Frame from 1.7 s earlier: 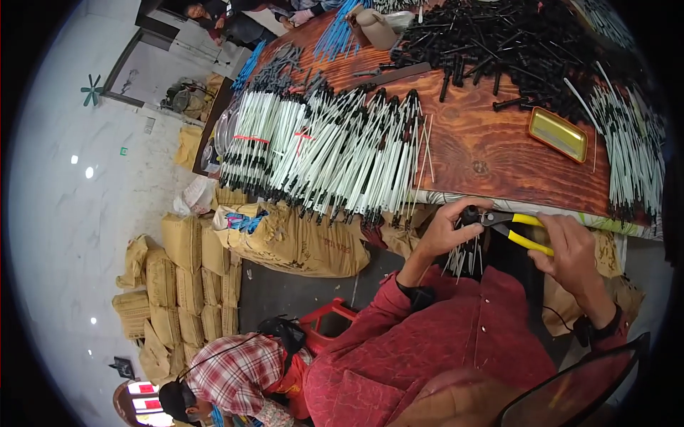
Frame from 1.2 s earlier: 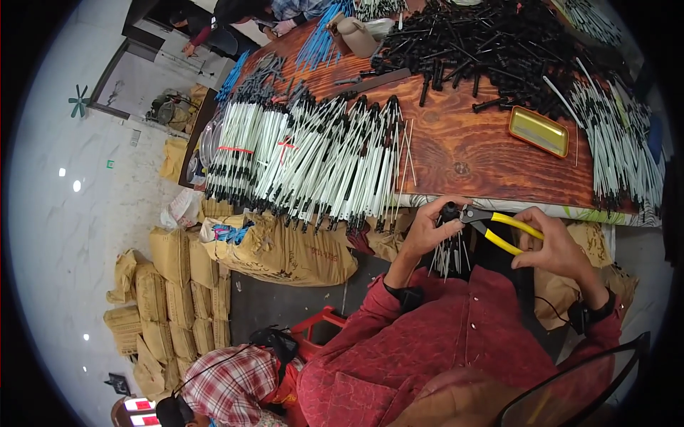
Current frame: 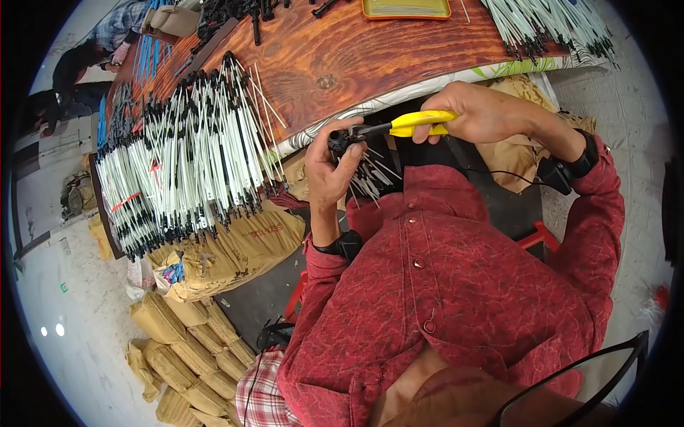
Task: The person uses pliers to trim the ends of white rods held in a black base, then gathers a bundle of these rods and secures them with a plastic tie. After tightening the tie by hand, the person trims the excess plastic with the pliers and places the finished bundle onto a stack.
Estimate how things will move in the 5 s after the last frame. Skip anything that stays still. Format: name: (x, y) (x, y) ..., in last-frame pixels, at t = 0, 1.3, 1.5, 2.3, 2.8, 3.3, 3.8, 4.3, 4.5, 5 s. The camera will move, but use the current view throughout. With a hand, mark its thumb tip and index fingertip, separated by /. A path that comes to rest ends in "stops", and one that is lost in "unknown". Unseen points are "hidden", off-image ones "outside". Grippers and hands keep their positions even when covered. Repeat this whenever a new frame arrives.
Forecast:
yellow-handled pliers: (401, 126) (396, 113) (376, 102) (333, 116) (352, 87) (388, 118) (395, 119) (394, 115) (391, 115) (391, 141)
bundle of white rods on a black base: (358, 160) (350, 163) (342, 164) (345, 162) (350, 159) (348, 157) (357, 158) (357, 156) (355, 157) (349, 163)
left hand: (359, 145)/(354, 122) (353, 148)/(342, 117) (343, 150)/(327, 119) (338, 139)/(329, 125) (346, 137)/(339, 124) (345, 141)/(340, 116) (354, 141)/(351, 118) (354, 141)/(350, 114) (350, 141)/(346, 114) (349, 151)/(351, 122)
right hand: (441, 132)/(422, 142) (415, 125)/(419, 126) (395, 124)/(389, 119) (348, 141)/(353, 117) (353, 131)/(357, 106) (409, 126)/(388, 117) (433, 114)/(399, 109) (427, 118)/(400, 102) (423, 118)/(397, 103) (413, 156)/(428, 153)

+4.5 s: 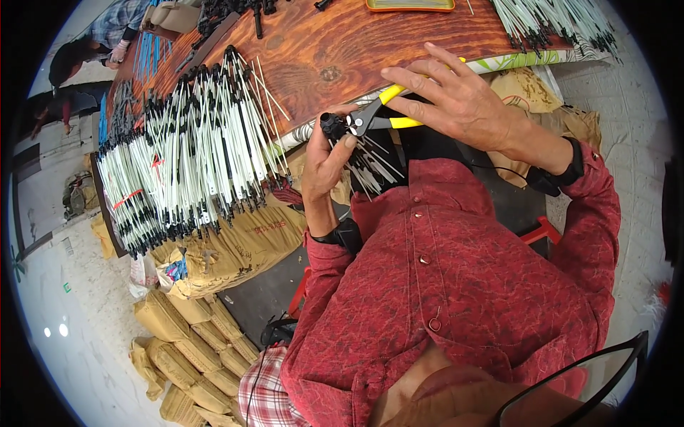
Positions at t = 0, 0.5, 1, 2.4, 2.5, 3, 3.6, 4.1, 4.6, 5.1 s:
yellow-handled pliers: (394, 108) (394, 134) (426, 137) (392, 122) (390, 120) (392, 119) (387, 129) (383, 156) (394, 154) (402, 144)
bundle of white rods on a black base: (358, 151) (353, 156) (344, 161) (356, 159) (357, 160) (359, 158) (354, 160) (352, 165) (358, 169) (363, 167)
left hand: (353, 135)/(349, 109) (353, 144)/(354, 116) (327, 150)/(330, 126) (355, 148)/(338, 105) (355, 147)/(338, 105) (358, 146)/(339, 107) (362, 151)/(336, 117) (348, 162)/(346, 129) (355, 172)/(353, 137) (367, 171)/(364, 136)
right hand: (426, 111)/(400, 97) (417, 149)/(431, 146) (439, 151)/(451, 176) (419, 126)/(399, 109) (418, 123)/(400, 107) (417, 120)/(400, 105) (417, 139)/(404, 124) (397, 177)/(394, 160) (408, 179)/(431, 170) (416, 163)/(444, 164)

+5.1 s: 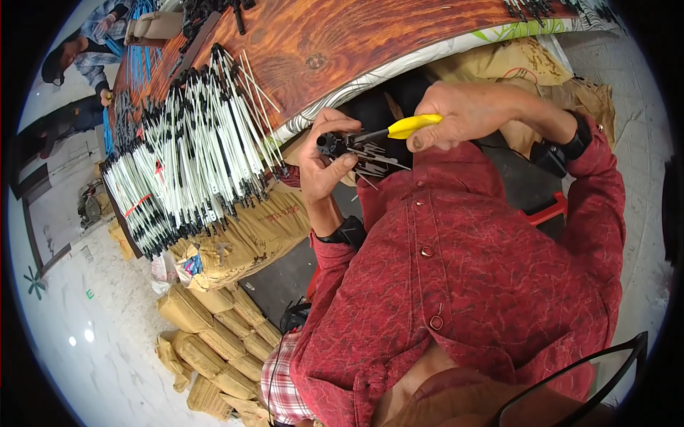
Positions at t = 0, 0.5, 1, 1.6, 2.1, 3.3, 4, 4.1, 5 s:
yellow-handled pliers: (395, 129) (408, 142) (397, 146) (412, 148) (392, 161) (393, 134) (394, 123) (394, 122) (400, 116)
bundle of white rods on a black base: (356, 156) (361, 163) (351, 156) (361, 167) (343, 163) (350, 155) (355, 151) stops
left hand: (360, 160)/(356, 123) (368, 164)/(362, 124) (348, 161)/(348, 129) (362, 179)/(358, 124) (345, 176)/(347, 130) (356, 159)/(345, 118) (360, 145)/(349, 112) stops
right hand: (410, 149)/(444, 147) (409, 133)/(458, 152) (414, 157)/(424, 169) (422, 142)/(430, 176) (404, 133)/(402, 203) (420, 152)/(431, 146) (434, 129)/(415, 128) (435, 127)/(415, 128) (448, 124)/(408, 133)

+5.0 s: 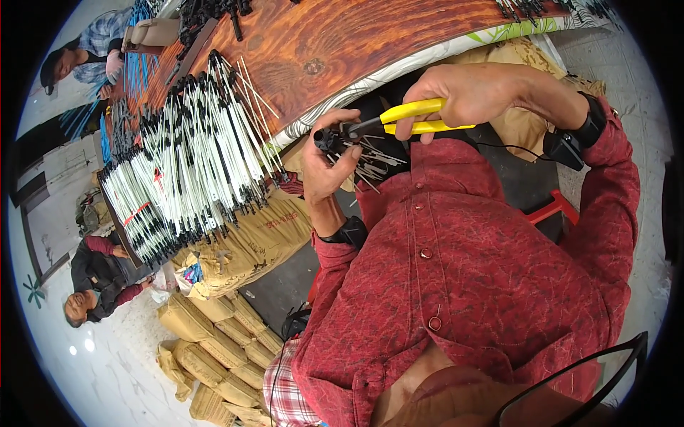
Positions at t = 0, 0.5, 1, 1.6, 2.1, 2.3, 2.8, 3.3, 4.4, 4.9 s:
yellow-handled pliers: (399, 120) (396, 119) (387, 117) (381, 128) (383, 125) (384, 129) (388, 117) (391, 115) (388, 53) (385, 24)
bundle of white rods on a black base: (358, 156) (356, 154) (355, 152) (349, 155) (356, 156) (360, 158) (356, 154) (361, 157) (344, 141) (322, 147)
left hand: (361, 149)/(351, 113) (361, 146)/(347, 110) (359, 142)/(345, 111) (353, 147)/(340, 116) (364, 148)/(347, 122) (369, 146)/(352, 121) (364, 140)/(342, 105) (361, 135)/(350, 111) (344, 114)/(323, 90) (248, 151)/(233, 127)
right hand: (446, 126)/(407, 136) (443, 127)/(401, 136) (439, 119)/(404, 129) (400, 152)/(404, 135) (407, 140)/(414, 117) (409, 142)/(418, 118) (413, 139)/(419, 117) (417, 134)/(423, 110) (407, 76)/(412, 57) (409, 45)/(406, 28)

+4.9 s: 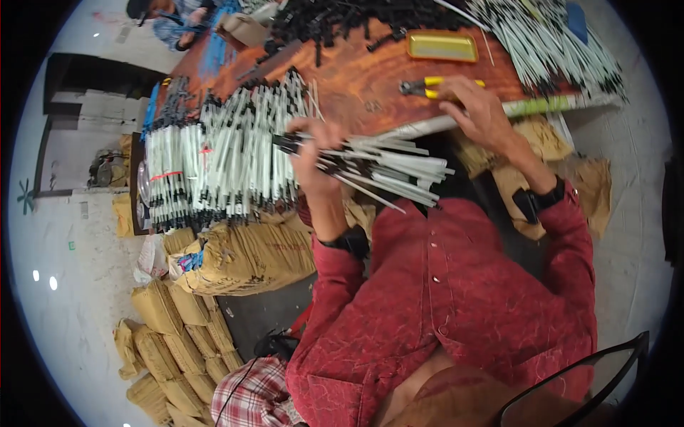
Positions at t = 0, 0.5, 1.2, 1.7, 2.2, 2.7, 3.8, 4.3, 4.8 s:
bundle of white rods on a black base: (369, 163) (433, 184) (419, 223) (409, 208) (398, 191) (402, 199) (405, 208) stops
left hand: (312, 146)/(305, 125) (342, 123)/(339, 121) (390, 192)/(409, 192) (383, 218)/(378, 211) (390, 205)/(387, 189) (397, 210)/(395, 196) (406, 219)/(395, 188) (404, 217)/(395, 183) (405, 221)/(399, 190)
right hand: (448, 107)/(448, 93) (487, 196)/(478, 176) (424, 224)/(408, 200) (416, 215)/(406, 195) (403, 203)/(397, 180) (410, 202)/(404, 186) (413, 212)/(408, 196) (412, 219)/(409, 202) (419, 216)/(421, 206)

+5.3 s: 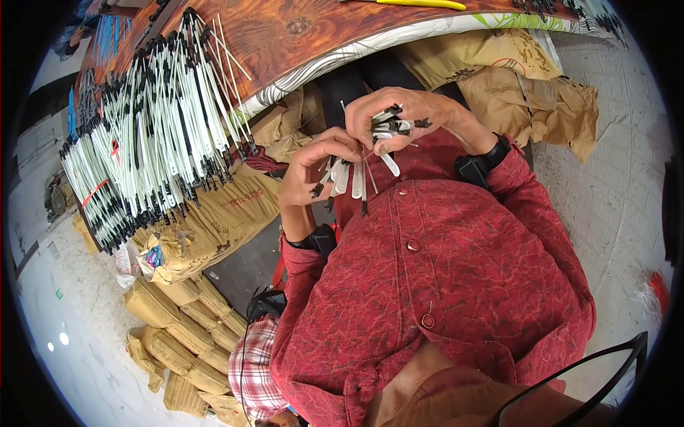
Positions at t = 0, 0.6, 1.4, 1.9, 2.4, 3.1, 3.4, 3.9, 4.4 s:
bundle of white rods on a black base: (363, 151) (364, 153) (354, 144) (331, 134) (329, 137) (332, 165) (348, 194) (351, 195) (354, 191)
left hand: (350, 185)/(356, 161) (351, 166)/(352, 167) (320, 149)/(336, 140) (327, 168)/(325, 134) (321, 145)/(316, 130) (325, 167)/(317, 158) (348, 216)/(344, 198) (348, 223)/(350, 200) (350, 218)/(350, 197)
right hand: (383, 156)/(382, 145) (377, 161)/(371, 145) (360, 146)/(355, 133) (336, 142)/(334, 126) (334, 148)/(323, 113) (379, 138)/(348, 114) (388, 127)/(377, 116) (367, 134)/(360, 131) (374, 133)/(366, 124)

